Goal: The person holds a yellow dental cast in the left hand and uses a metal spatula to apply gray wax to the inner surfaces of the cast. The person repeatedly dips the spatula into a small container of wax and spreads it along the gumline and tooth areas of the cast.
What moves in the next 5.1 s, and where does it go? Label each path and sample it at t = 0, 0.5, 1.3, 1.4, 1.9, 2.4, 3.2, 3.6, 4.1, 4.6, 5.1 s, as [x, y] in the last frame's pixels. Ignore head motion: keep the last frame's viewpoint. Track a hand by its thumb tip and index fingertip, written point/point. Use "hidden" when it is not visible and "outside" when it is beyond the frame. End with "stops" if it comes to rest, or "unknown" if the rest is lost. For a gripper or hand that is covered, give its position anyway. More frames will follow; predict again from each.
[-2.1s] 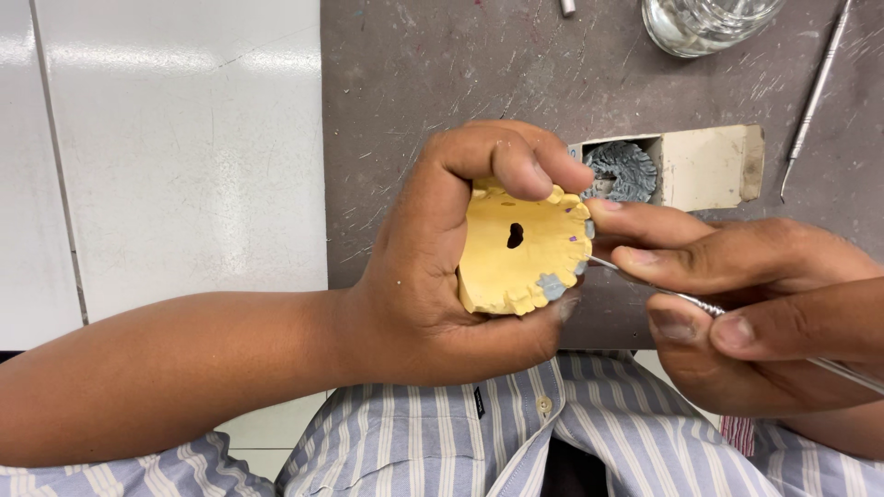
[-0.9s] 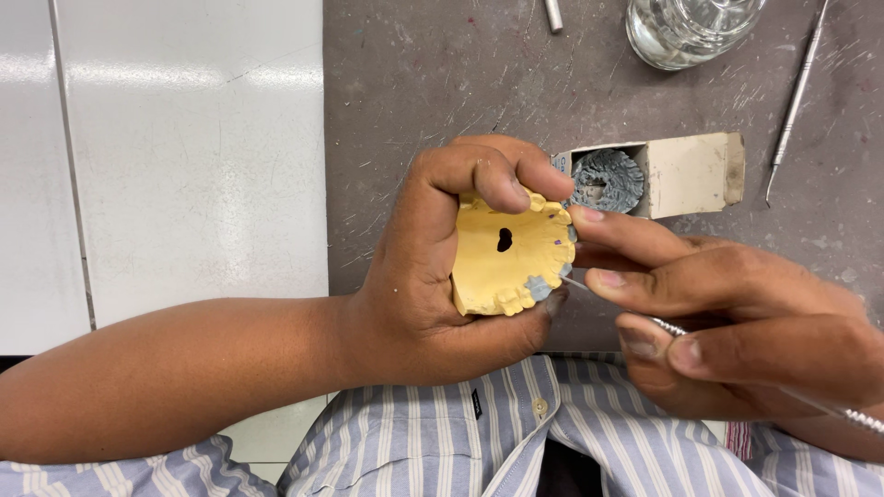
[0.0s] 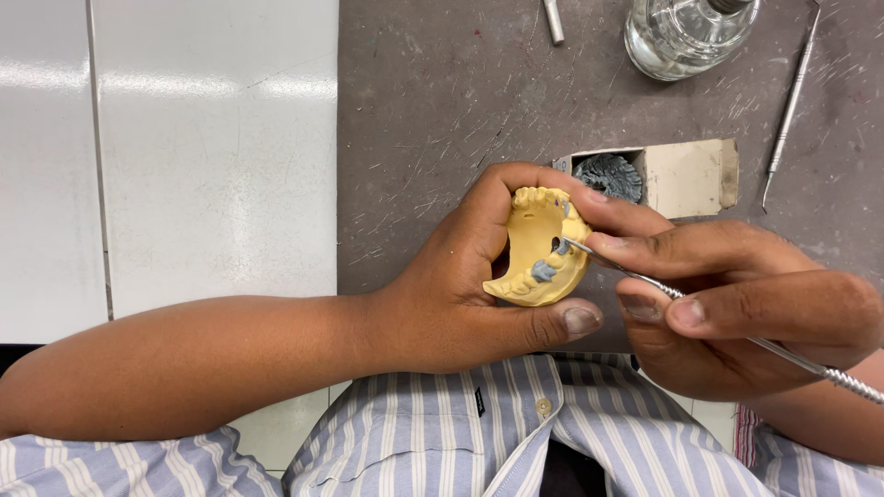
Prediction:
metal wax spatula: [732, 324] [738, 342] [736, 346] [737, 349] [732, 341] [730, 350] [729, 350] [728, 354] stops
left hand: [587, 320]/[567, 206] [582, 328]/[557, 204] [577, 327]/[552, 207] [576, 327]/[553, 207] [572, 321]/[550, 207] [572, 320]/[548, 207] [563, 316]/[546, 207] [562, 318]/[545, 209] [558, 320]/[544, 212] [562, 321]/[544, 214] [565, 329]/[548, 214]
right hand: [645, 298]/[626, 273] [682, 324]/[594, 239] [681, 329]/[601, 245] [681, 328]/[602, 243] [686, 327]/[601, 240] [670, 346]/[589, 251] [666, 326]/[590, 247] [670, 332]/[592, 265] [689, 347]/[603, 276] [687, 351]/[601, 286] [672, 334]/[579, 265]

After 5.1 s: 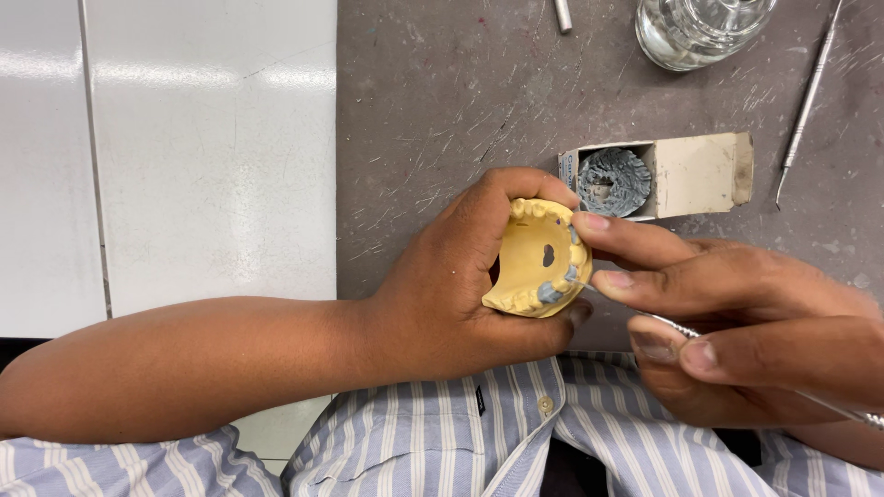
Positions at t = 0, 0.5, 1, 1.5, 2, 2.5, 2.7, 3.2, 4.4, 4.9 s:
yellow dental cast: [541, 258] [548, 273] [542, 280] [542, 283] [538, 285] [538, 285] [532, 286] [458, 241] [532, 235] [547, 276]
metal wax spatula: [743, 359] [755, 374] [753, 383] [743, 392] [736, 387] [740, 384] [732, 391] [730, 223] [672, 314] outside
left hand: [571, 327]/[555, 209] [602, 355]/[588, 223] [578, 331]/[587, 234] [580, 337]/[586, 233] [577, 332]/[590, 234] [582, 331]/[582, 240] [569, 326]/[580, 239] [485, 291]/[490, 191] [569, 293]/[580, 201] [561, 346]/[593, 251]
right hand: [682, 333]/[586, 261] [692, 377]/[609, 266] [690, 378]/[602, 276] [668, 376]/[593, 282] [660, 373]/[579, 316] [680, 375]/[634, 340] [632, 380]/[636, 361] [621, 236]/[631, 206] [634, 258]/[582, 238] outside/[759, 332]

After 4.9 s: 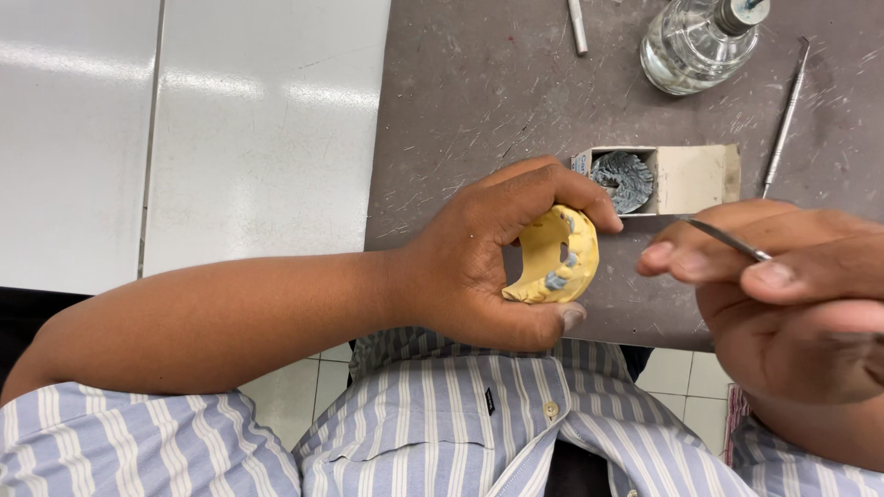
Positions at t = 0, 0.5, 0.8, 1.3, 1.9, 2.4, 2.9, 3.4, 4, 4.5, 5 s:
yellow dental cast: [555, 255] [547, 272] [541, 263] [537, 264] [536, 264] [535, 264] [535, 262] [551, 273] [550, 276] stops
metal wax spatula: [836, 304] [742, 362] [733, 345] [725, 361] [739, 378] [732, 375] [722, 363] [743, 353] [732, 384] [731, 382] [723, 390]
left hand: [565, 318]/[595, 233] [549, 331]/[586, 241] [560, 319]/[566, 227] [560, 309]/[556, 224] [559, 309]/[556, 224] [562, 314]/[558, 227] [557, 309]/[558, 224] [561, 331]/[575, 232] [556, 330]/[574, 238] [557, 328]/[578, 235] [562, 332]/[578, 244]
right hand: [839, 329]/[728, 288] [663, 332]/[635, 287] [648, 342]/[651, 307] [631, 345]/[648, 315] [670, 352]/[676, 380] [661, 341]/[699, 379] [652, 337]/[642, 326] [673, 336]/[666, 292] [661, 349]/[622, 341] [661, 347]/[656, 374] [615, 352]/[645, 398]

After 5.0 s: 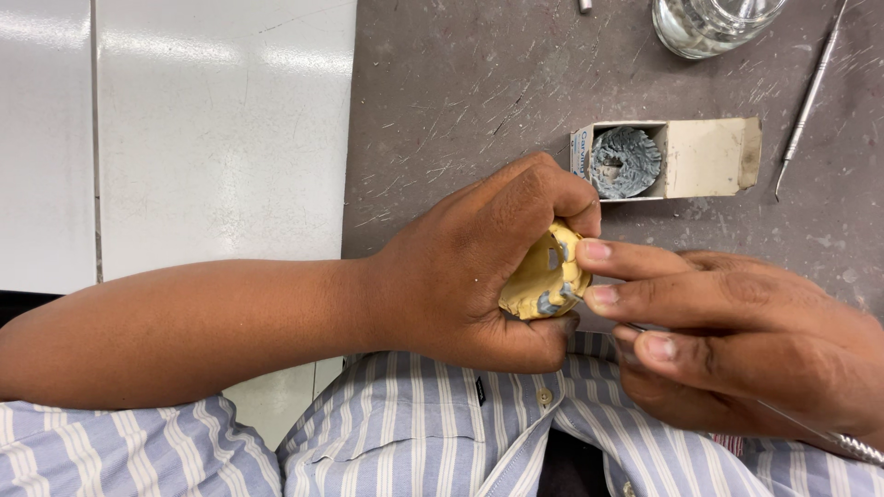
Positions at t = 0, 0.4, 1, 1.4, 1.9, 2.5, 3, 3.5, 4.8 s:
yellow dental cast: [547, 273] [544, 270] [543, 269] [543, 270] [542, 269] [543, 267] [542, 268] [542, 266] [545, 220]
metal wax spatula: [735, 388] [729, 384] [733, 373] [732, 380] [730, 384] [725, 383] [729, 381] [728, 380] [860, 184]
left hand: [560, 327]/[579, 234] [565, 319]/[583, 221] [566, 315]/[574, 225] [569, 316]/[572, 227] [568, 315]/[567, 229] [568, 312]/[567, 222] [571, 317]/[575, 223] [570, 313]/[567, 226] [531, 276]/[594, 178]
right hand: [618, 345]/[648, 394] [637, 351]/[612, 360] [642, 348]/[636, 328] [641, 360]/[622, 370] [640, 347]/[621, 333] [636, 357]/[627, 321] [641, 351]/[630, 338] [617, 356]/[617, 318] [768, 177]/[778, 121]

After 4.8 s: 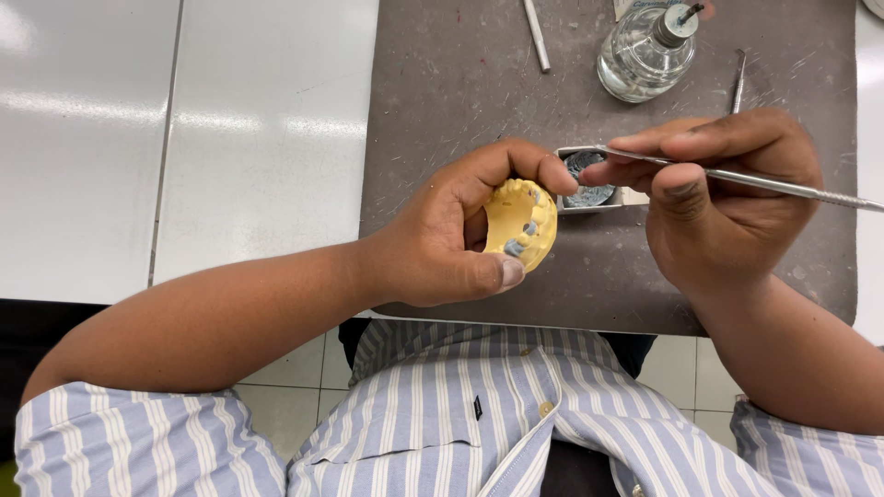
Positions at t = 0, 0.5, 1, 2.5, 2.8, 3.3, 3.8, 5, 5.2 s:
yellow dental cast: [519, 225] [529, 208] [532, 197] [499, 241] [500, 248] stops
metal wax spatula: [746, 179] [670, 236] [671, 216] [674, 348] [674, 353] [670, 358] [673, 365] [674, 370] [670, 372]
left hand: [512, 271]/[556, 192] [562, 277]/[550, 173] [560, 253]/[544, 138] [529, 297]/[544, 228] [526, 305]/[543, 237] stops
right hand: [680, 179]/[684, 141] [604, 212]/[587, 186] [589, 207]/[587, 168] [585, 328]/[571, 291] [583, 326]/[584, 298] [577, 331]/[585, 299] [590, 322]/[598, 311] [585, 333]/[584, 306] [590, 344]/[588, 311]

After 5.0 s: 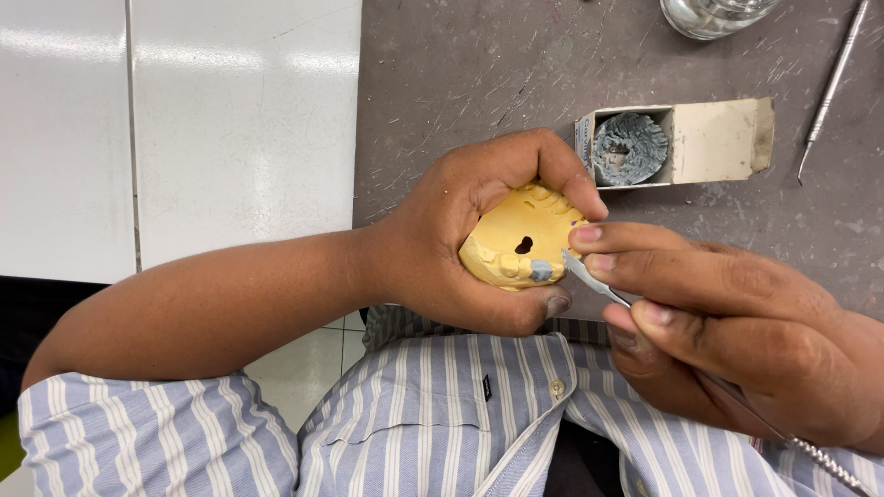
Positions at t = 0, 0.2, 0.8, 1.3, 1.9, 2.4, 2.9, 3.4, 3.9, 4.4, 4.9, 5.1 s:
yellow dental cast: [522, 237] [522, 238] [543, 229] [543, 230] [542, 225] [540, 225] [539, 222] [538, 227] [535, 230] [528, 246] stops
metal wax spatula: [725, 387] [721, 390] [743, 363] [749, 369] [750, 368] [755, 361] [747, 367] [756, 358] [752, 364] [743, 340] [731, 345] [734, 345]
left hand: [548, 306]/[573, 227] [549, 305]/[575, 226] [580, 320]/[588, 190] [584, 307]/[585, 192] [584, 299]/[581, 188] [587, 289]/[580, 186] [588, 281]/[576, 178] [591, 281]/[572, 181] [583, 272]/[571, 182] [568, 241]/[556, 191] [562, 232]/[564, 193] [563, 226]/[557, 200]
right hand: [617, 328]/[618, 300] [622, 343]/[623, 307] [686, 315]/[639, 294] [676, 333]/[660, 309] [673, 340]/[667, 306] [669, 326]/[661, 303] [667, 332]/[670, 308] [691, 316]/[680, 308] [663, 317]/[645, 295] [671, 303]/[659, 280] [626, 318]/[646, 275] [638, 309]/[637, 272]

